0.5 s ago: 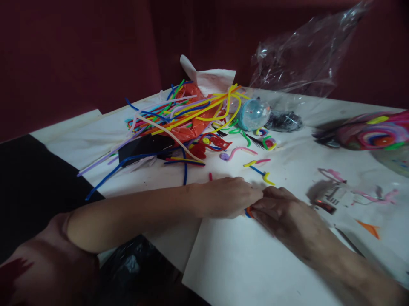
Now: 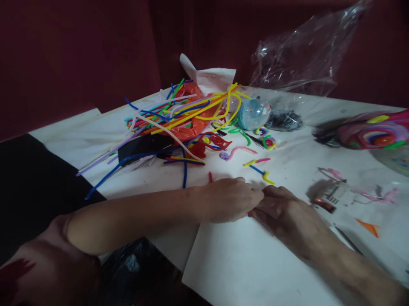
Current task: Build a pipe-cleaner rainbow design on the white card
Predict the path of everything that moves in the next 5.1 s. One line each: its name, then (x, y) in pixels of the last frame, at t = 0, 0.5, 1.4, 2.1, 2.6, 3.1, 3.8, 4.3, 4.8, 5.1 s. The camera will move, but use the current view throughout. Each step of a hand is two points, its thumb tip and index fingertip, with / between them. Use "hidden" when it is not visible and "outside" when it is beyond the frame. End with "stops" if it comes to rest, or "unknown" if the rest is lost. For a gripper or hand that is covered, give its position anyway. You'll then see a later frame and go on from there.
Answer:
left hand: (250, 207)/(250, 206) (247, 207)/(243, 207) (245, 210)/(247, 205) (242, 208)/(247, 206) (242, 206)/(240, 207) (244, 210)/(241, 209) (248, 212)/(242, 211) (246, 211)/(241, 210) (245, 209)/(241, 210) (243, 207)/(242, 206)
right hand: (256, 207)/(247, 214) (256, 208)/(247, 214) (255, 210)/(249, 212) (260, 210)/(251, 216) (325, 214)/(300, 190) (337, 235)/(303, 220) (261, 204)/(248, 210) (259, 209)/(247, 211) unknown

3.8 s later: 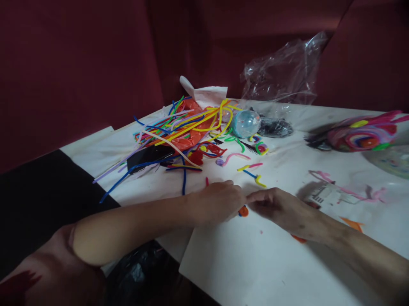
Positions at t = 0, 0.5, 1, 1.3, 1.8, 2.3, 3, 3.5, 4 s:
left hand: (239, 211)/(235, 211) (238, 211)/(234, 211) (237, 209)/(234, 210) (236, 208)/(236, 207) (234, 209)/(235, 210) (232, 207)/(234, 211) (234, 210)/(237, 209) stops

